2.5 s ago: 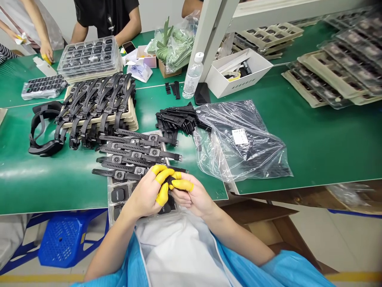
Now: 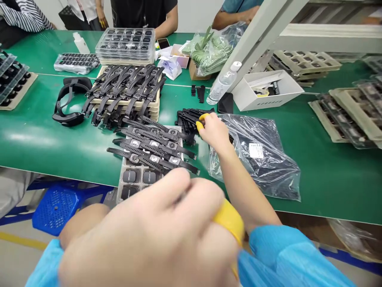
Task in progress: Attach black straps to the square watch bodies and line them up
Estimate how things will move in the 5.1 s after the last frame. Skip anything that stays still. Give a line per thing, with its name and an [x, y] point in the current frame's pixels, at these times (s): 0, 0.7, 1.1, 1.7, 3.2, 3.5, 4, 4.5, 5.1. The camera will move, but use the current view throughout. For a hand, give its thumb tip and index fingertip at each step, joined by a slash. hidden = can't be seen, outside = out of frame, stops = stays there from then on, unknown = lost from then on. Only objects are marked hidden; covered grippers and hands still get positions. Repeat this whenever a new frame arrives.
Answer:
square black watch body: hidden hidden hidden hidden [174, 170] [176, 172] [169, 171] [143, 151] [174, 170]
pair of black watch straps: hidden hidden [215, 116] [220, 161] [181, 177] [181, 177] [184, 178] [164, 178] [177, 176]

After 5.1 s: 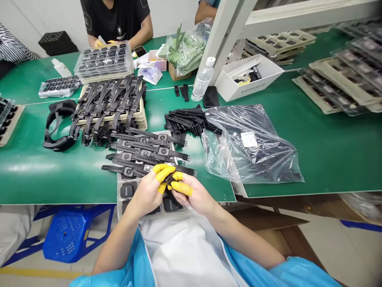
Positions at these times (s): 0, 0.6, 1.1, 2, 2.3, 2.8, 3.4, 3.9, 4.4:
square black watch body: [168, 178] [172, 179] [162, 181] [151, 185] [151, 185] [151, 185] hidden hidden hidden
square black watch body: [127, 191] [127, 191] [127, 191] [127, 191] [127, 191] [129, 190] [168, 182] stops
pair of black watch straps: [172, 183] [172, 184] [172, 185] [151, 185] [151, 185] [151, 185] hidden hidden hidden
pair of black watch straps: hidden hidden hidden hidden [180, 141] [218, 138] [179, 198] [180, 192] [181, 193]
left hand: [164, 181]/[177, 168] [168, 185]/[178, 170] [152, 187]/[162, 167] [127, 187]/[129, 186] [124, 198]/[129, 194] [127, 192]/[129, 191] [165, 185]/[179, 172] [165, 184]/[175, 170] [167, 187]/[175, 173]
right hand: [171, 182]/[173, 185] [172, 180]/[172, 183] [175, 192]/[173, 187] [190, 157]/[188, 154] [188, 146]/[183, 141] [222, 132]/[216, 131] [170, 190]/[169, 196] [173, 183]/[172, 190] [173, 179]/[175, 189]

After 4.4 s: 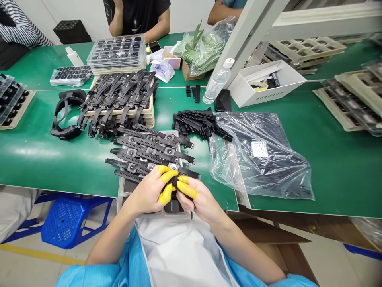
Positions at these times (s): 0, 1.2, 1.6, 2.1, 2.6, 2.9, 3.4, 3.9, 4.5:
square black watch body: [174, 182] [115, 160] [171, 180] [172, 187] [173, 187] [173, 191] [174, 195] [162, 192] [130, 188]
pair of black watch straps: [184, 195] [150, 185] [178, 199] [172, 213] [168, 217] [167, 217] [165, 223] [156, 212] [131, 196]
left hand: [170, 187]/[180, 174] [127, 158]/[122, 158] [167, 182]/[180, 170] [166, 187]/[182, 177] [171, 191]/[184, 175] [174, 194]/[183, 181] [176, 198]/[183, 185] [159, 199]/[166, 178] [115, 182]/[117, 185]
right hand: [177, 181]/[177, 191] [173, 196]/[177, 199] [172, 188]/[171, 192] [174, 188]/[174, 194] [178, 186]/[178, 192] [176, 188]/[179, 195] [177, 191]/[182, 199] [173, 202]/[173, 196] [155, 195]/[156, 198]

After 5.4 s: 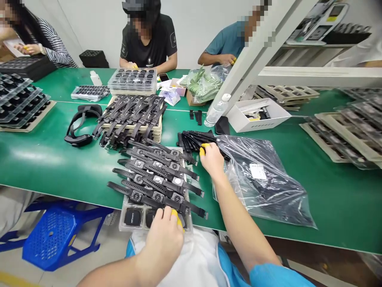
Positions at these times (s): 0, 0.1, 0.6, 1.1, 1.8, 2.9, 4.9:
square black watch body: [178, 218] [178, 219] [178, 207] [182, 184] [183, 186] [183, 184] [178, 189]
pair of black watch straps: [202, 147] [206, 149] [226, 180] [187, 197] [184, 197] [191, 189] [161, 227]
left hand: [175, 230]/[172, 228] [176, 230]/[173, 226] [177, 207]/[177, 206] [174, 189]/[190, 178] [176, 189]/[189, 178] [186, 198]/[191, 176] [191, 213]/[182, 199]
right hand: [202, 150]/[200, 148] [205, 149]/[204, 147] [232, 164]/[224, 168] [187, 193]/[183, 195] [190, 188]/[189, 188] [195, 185]/[194, 184] unknown

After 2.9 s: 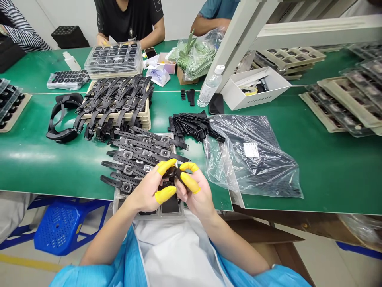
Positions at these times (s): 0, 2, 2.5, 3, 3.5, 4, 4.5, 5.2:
square black watch body: [171, 172] [162, 181] [165, 184] [163, 184] [157, 167] [150, 167] [154, 170] [123, 156]
pair of black watch straps: [178, 177] [150, 216] [150, 217] [148, 218] [155, 205] [162, 203] [171, 196] [154, 182]
left hand: [172, 187]/[178, 163] [178, 202]/[170, 187] [180, 202]/[174, 189] [181, 203]/[173, 195] [165, 171]/[160, 170] [159, 172]/[154, 168] [162, 178]/[159, 170] [132, 156]/[134, 153]

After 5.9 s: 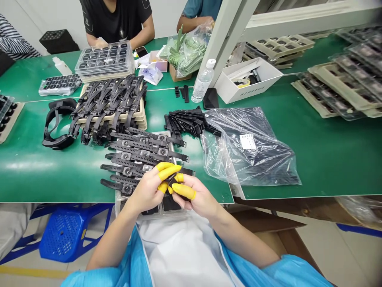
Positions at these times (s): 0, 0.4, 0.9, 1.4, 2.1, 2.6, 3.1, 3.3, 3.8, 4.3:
square black watch body: [170, 177] [171, 176] [173, 179] [173, 184] [171, 202] stops
pair of black watch straps: [173, 188] [175, 192] [175, 186] [185, 186] [183, 206] stops
left hand: [164, 181]/[181, 167] [166, 180]/[180, 166] [171, 185]/[181, 169] [169, 192]/[179, 170] [150, 195]/[154, 196] [149, 194]/[155, 193] [189, 227]/[178, 235] [188, 258]/[170, 258] [182, 234]/[174, 252] [174, 220]/[177, 223]
right hand: [172, 183]/[173, 189] [176, 179]/[174, 183] [173, 178]/[174, 184] [178, 190]/[178, 186] [192, 207]/[193, 208] [192, 212]/[197, 214] [185, 237]/[193, 234] [186, 262]/[200, 267] [192, 243]/[200, 255] [183, 219]/[190, 228]

